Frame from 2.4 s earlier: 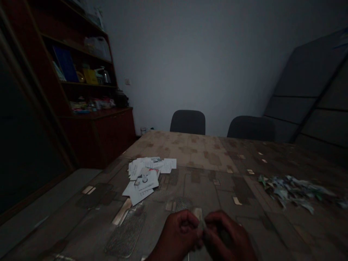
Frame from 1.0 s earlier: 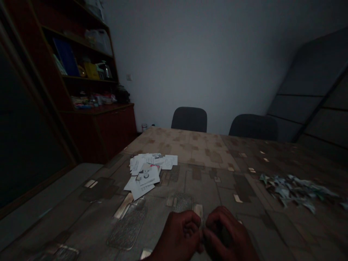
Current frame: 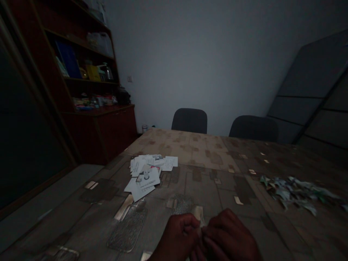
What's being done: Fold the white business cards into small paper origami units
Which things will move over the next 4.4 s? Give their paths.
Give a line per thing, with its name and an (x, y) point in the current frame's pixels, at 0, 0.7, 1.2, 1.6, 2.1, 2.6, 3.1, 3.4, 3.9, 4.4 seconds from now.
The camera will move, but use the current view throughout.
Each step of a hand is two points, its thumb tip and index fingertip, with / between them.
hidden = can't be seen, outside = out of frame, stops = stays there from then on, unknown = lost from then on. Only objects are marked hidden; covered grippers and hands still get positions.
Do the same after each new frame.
small folded white paper origami unit: (202, 227) (206, 232) (208, 235) (207, 234) (207, 232) (206, 230) (206, 230) (205, 231) (208, 230) (211, 235)
left hand: (207, 227)/(200, 235) (206, 232)/(202, 234) (204, 235)/(204, 236) (203, 235)/(203, 237) (206, 233)/(203, 234) (206, 233)/(202, 234) (206, 232)/(202, 234) (204, 231)/(200, 233) (208, 229)/(199, 233) (204, 227)/(213, 220)
right hand: (208, 236)/(204, 239) (212, 231)/(211, 236) (212, 234)/(209, 234) (210, 236)/(205, 233) (211, 236)/(207, 234) (210, 233)/(205, 234) (208, 230)/(204, 235) (209, 228)/(206, 238) (212, 234)/(208, 230) (211, 237)/(214, 246)

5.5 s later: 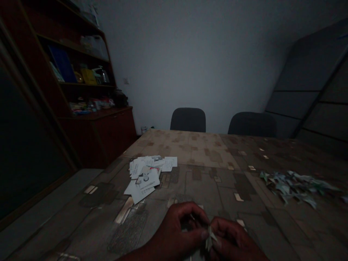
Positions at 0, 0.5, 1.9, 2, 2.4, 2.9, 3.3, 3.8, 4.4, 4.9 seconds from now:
small folded white paper origami unit: (210, 237) (210, 238) (207, 238) (207, 238) (206, 240) (207, 234) (208, 224) (204, 224) (207, 234) (209, 239)
left hand: (208, 235)/(207, 230) (210, 235)/(204, 228) (208, 232)/(201, 229) (208, 234)/(202, 230) (208, 233)/(201, 232) (206, 226)/(200, 228) (205, 224)/(200, 216) (199, 230)/(199, 227) (199, 240)/(204, 239) (197, 226)/(201, 231)
right hand: (215, 239)/(213, 245) (215, 242)/(212, 244) (211, 241)/(211, 247) (211, 241)/(212, 247) (211, 242)/(210, 248) (211, 240)/(210, 245) (210, 224)/(213, 232) (211, 226)/(210, 228) (215, 233)/(214, 242) (219, 238)/(214, 242)

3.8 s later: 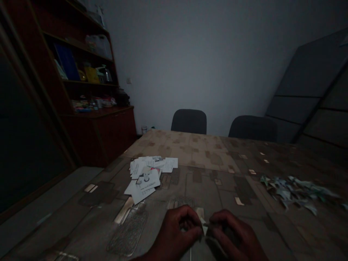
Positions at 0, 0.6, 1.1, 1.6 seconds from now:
small folded white paper origami unit: (205, 227) (207, 238) (208, 243) (210, 248)
left hand: (199, 233)/(200, 230) (199, 244)/(204, 243) (197, 229)/(201, 234) (198, 227)/(199, 233)
right hand: (212, 230)/(211, 231) (215, 237)/(214, 246) (218, 242)/(214, 246) (216, 244)/(214, 248)

